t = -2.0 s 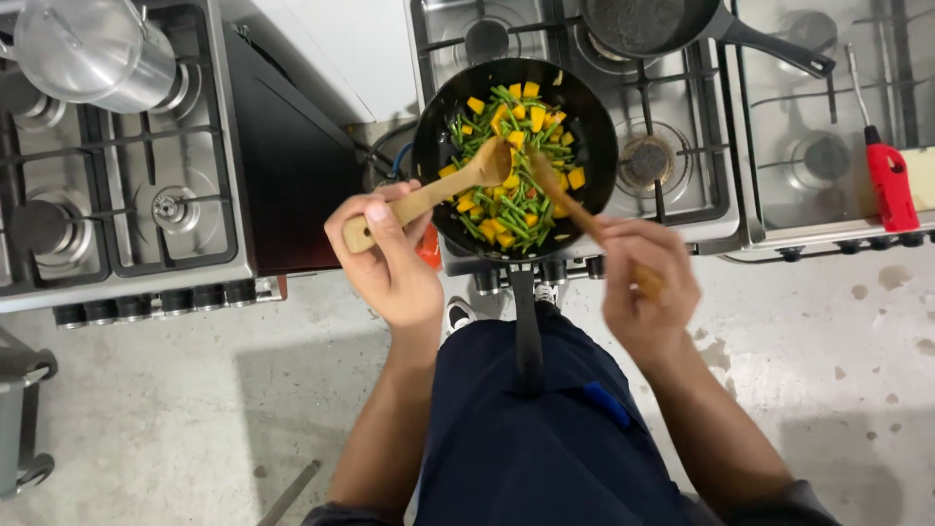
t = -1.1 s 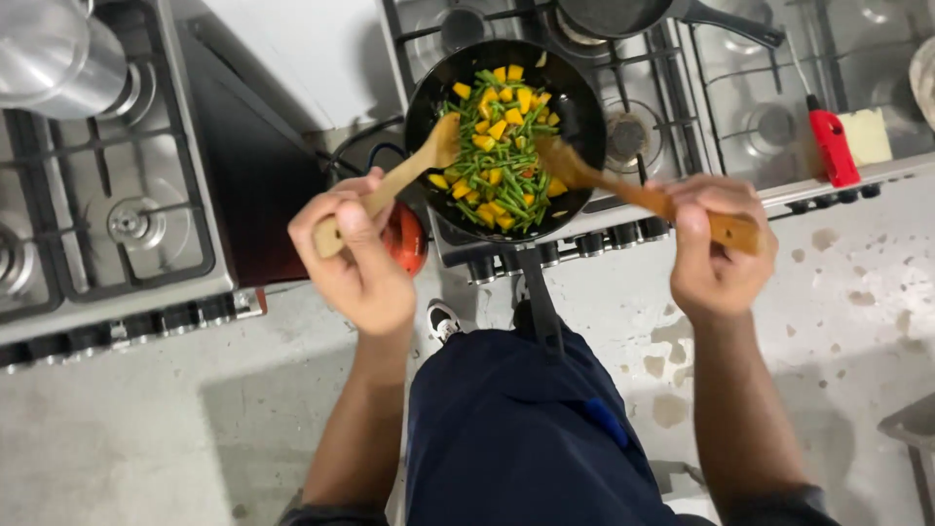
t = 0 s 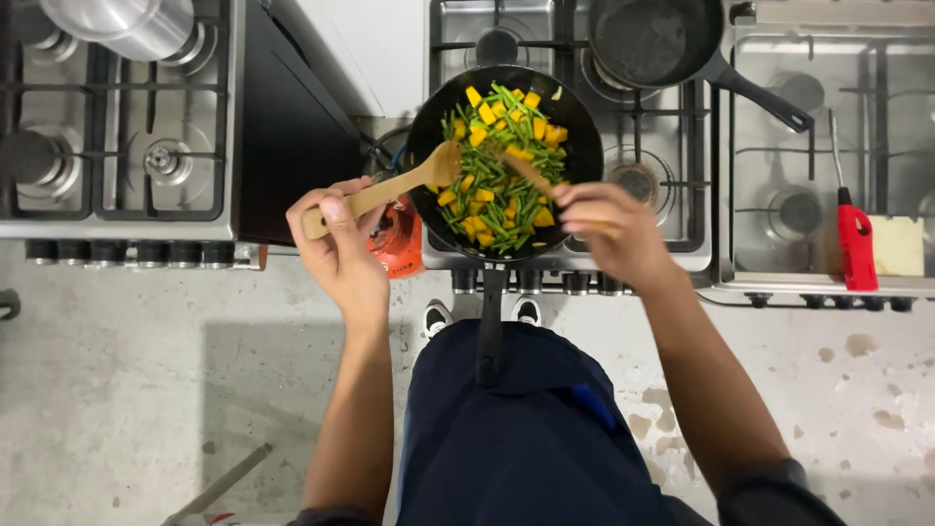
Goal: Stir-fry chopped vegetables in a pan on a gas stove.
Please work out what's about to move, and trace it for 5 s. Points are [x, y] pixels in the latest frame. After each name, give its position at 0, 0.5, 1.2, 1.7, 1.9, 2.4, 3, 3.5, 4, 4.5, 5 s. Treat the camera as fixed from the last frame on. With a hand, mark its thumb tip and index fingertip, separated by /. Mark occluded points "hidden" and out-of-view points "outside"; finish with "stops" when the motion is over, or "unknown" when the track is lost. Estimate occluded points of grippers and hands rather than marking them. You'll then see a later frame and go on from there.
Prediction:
light wooden spoon: [389, 190] [445, 185] [464, 227] [435, 237] [443, 227] [498, 199] [515, 201] [508, 225] [373, 317] [381, 373] [294, 419]
orange-brown wooden spatula: [552, 191] [611, 200] [559, 190] [535, 198] [558, 194] [571, 225] [600, 220] [591, 223] [545, 193] [509, 197] hidden
left hand: [329, 203]/[331, 196] [397, 221]/[389, 213] [424, 278]/[417, 266] [406, 289]/[401, 281] [403, 288]/[399, 279] [475, 267]/[465, 242] [487, 278]/[478, 245] [475, 286]/[468, 258] [372, 350]/[379, 333] [421, 345]/[439, 337] [387, 359]/[406, 353]
right hand: [579, 223]/[566, 229] [665, 256]/[666, 237] [603, 247]/[592, 211] [601, 259]/[584, 220] [605, 249]/[595, 211] [611, 279]/[612, 239] [630, 281]/[634, 243] [629, 285]/[630, 247] [594, 277]/[580, 237] [573, 269]/[558, 232] [664, 128]/[661, 158]

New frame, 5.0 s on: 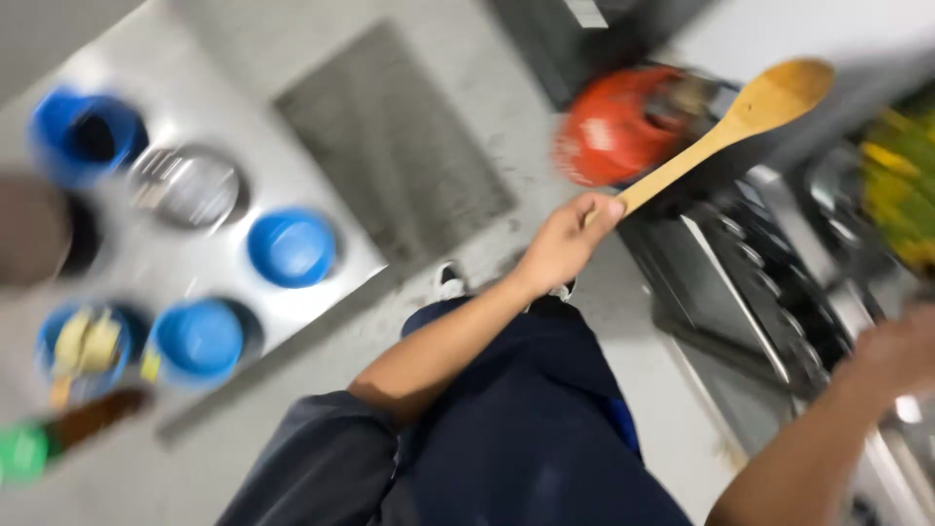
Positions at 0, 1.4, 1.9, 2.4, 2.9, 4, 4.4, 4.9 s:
light wooden spoon: [701, 149] [204, 293] stops
orange-brown wooden spatula: hidden [362, 196] [353, 203] [432, 182] [816, 348] [898, 416] [920, 373] [919, 381]
blue plastic bowl: [83, 351] [83, 351] [163, 365] [57, 335] [526, 140] outside outside outside
left hand: [604, 210]/[605, 224] [221, 353]/[227, 362] [201, 380]/[214, 381] [104, 365]/[84, 359] [476, 171]/[493, 99] [830, 224]/[925, 161] [847, 266]/outside [859, 253]/outside
right hand: [930, 307]/[892, 322] [359, 262]/[378, 245] [356, 261]/[374, 252] [427, 257]/[441, 253] [692, 407]/[704, 395] [832, 489]/[869, 476] [886, 444]/[931, 416] [888, 451]/[914, 410]

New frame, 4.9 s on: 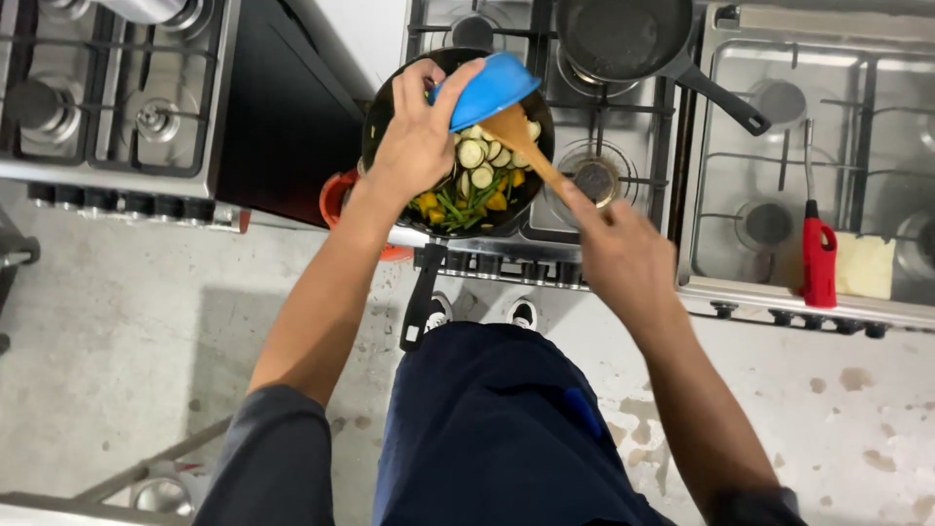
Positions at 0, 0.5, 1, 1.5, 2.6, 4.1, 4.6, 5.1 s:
light wooden spoon: outside outside outside outside [160, 505] [467, 151] [462, 140] [468, 170]
orange-brown wooden spatula: [546, 171] [480, 146] [307, 372] [307, 438] [708, 260] [679, 215] [670, 183] [648, 254]
blue plastic bowl: [485, 92] [312, 265] [276, 513] outside hidden hidden hidden hidden
left hand: [431, 132]/[467, 58] [324, 301]/[308, 296] outside outside outside [433, 91]/[449, 118] [413, 82]/[427, 125] [420, 113]/[435, 149]
right hand: [592, 232]/[562, 193] [522, 257]/[515, 217] [390, 407]/[376, 395] [379, 461]/[364, 451] [715, 345]/[727, 314] [815, 197]/[759, 238] [763, 192]/[737, 236] [768, 244]/[726, 273]

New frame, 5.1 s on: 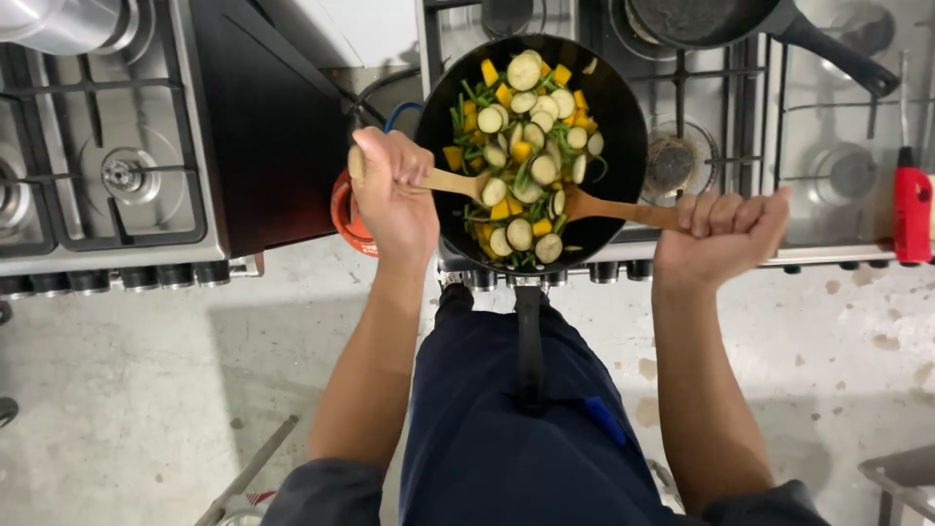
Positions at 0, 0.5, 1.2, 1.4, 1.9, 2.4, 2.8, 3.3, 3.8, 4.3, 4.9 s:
light wooden spoon: [434, 180] [385, 129] [384, 98] [423, 94] [384, 146] [435, 155] [404, 175] [426, 149] [425, 121] [396, 84] [389, 139]
orange-brown wooden spatula: [654, 216] [705, 150] [701, 118] [648, 106] [718, 147] [679, 193] [675, 200] [692, 172] [661, 144] [705, 94] [730, 137]
left hand: [354, 133]/[387, 168] [325, 92]/[353, 132] [319, 40]/[344, 90] [349, 27]/[376, 82] [351, 73]/[368, 113] [358, 115]/[378, 165] [345, 127]/[368, 163] [350, 125]/[378, 167] [351, 64]/[373, 107] [342, 12]/[361, 60] [352, 76]/[359, 135]
right hand: [794, 192]/[745, 232] [822, 150]/[791, 191] [822, 105]/[786, 162] [799, 65]/[742, 128] [860, 84]/[807, 166] [821, 195]/[770, 236] [816, 170]/[762, 216] [828, 202]/[791, 238] [793, 117]/[754, 167] [824, 66]/[790, 132] [833, 135]/[821, 194]

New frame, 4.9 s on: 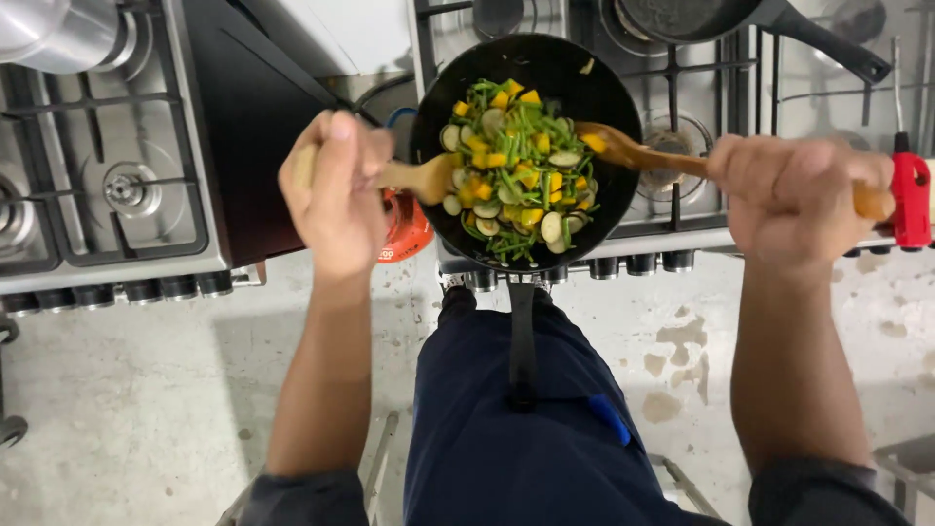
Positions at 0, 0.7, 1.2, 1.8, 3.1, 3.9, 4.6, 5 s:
light wooden spoon: [383, 174] [420, 189] [415, 192] [379, 126] [433, 179] [359, 213] [326, 217] [339, 215]
orange-brown wooden spatula: [704, 168] [689, 182] [639, 211] [677, 129] [658, 195] [569, 277] [585, 248] [631, 216]
left hand: [340, 124]/[350, 175] [363, 159]/[377, 199] [357, 157]/[377, 196] [332, 77]/[347, 119] [377, 150]/[389, 191] [267, 230]/[304, 264] [210, 246]/[268, 278] [237, 229]/[284, 266]
right hand: [798, 168]/[797, 222] [826, 164]/[783, 222] [773, 189]/[732, 233] [787, 101]/[762, 160] [783, 194]/[747, 239] [633, 327]/[668, 333] [686, 236]/[684, 279] [734, 235]/[732, 265]

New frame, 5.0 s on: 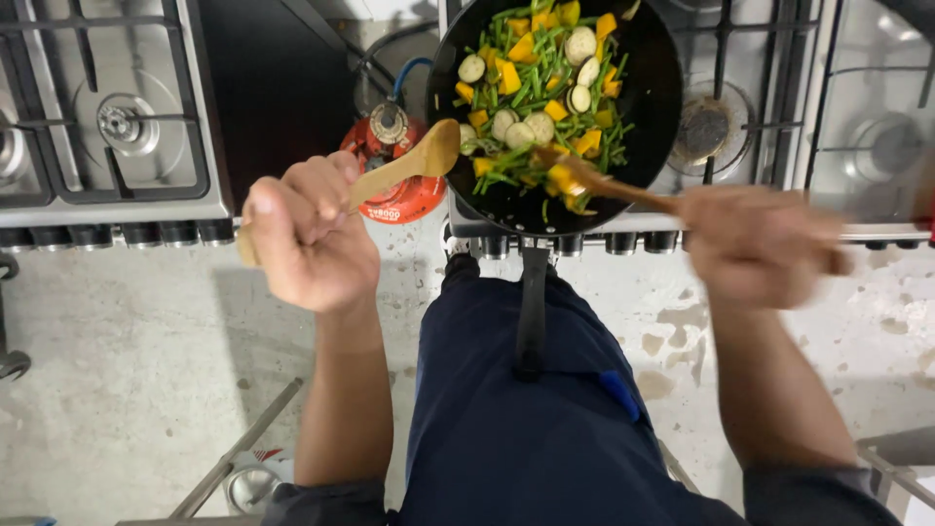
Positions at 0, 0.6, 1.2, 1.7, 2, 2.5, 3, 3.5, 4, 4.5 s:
light wooden spoon: [365, 186] [448, 126] [429, 85] [434, 132] [413, 152] [477, 145] [479, 149] [509, 162] [496, 147] [435, 143]
orange-brown wooden spatula: [669, 205] [675, 156] [700, 90] [735, 133] [739, 154] [689, 175] [648, 182] [667, 210] [682, 239] [684, 173]
left hand: [257, 195]/[304, 237] [373, 65]/[396, 120] [377, 11]/[394, 76] [384, 102]/[399, 157] [365, 89]/[383, 150] [422, 122]/[442, 171] [412, 113]/[446, 174] [504, 172]/[517, 197] [438, 163]/[460, 195] [376, 63]/[407, 112]
right hand: [782, 232]/[772, 262] [799, 133]/[767, 179] [834, 54]/[793, 110] [847, 160]/[804, 193] [904, 113]/[828, 175] [822, 167]/[775, 218] [778, 207]/[731, 251] [824, 262]/[767, 295] [725, 368]/[703, 359] [837, 123]/[787, 165]

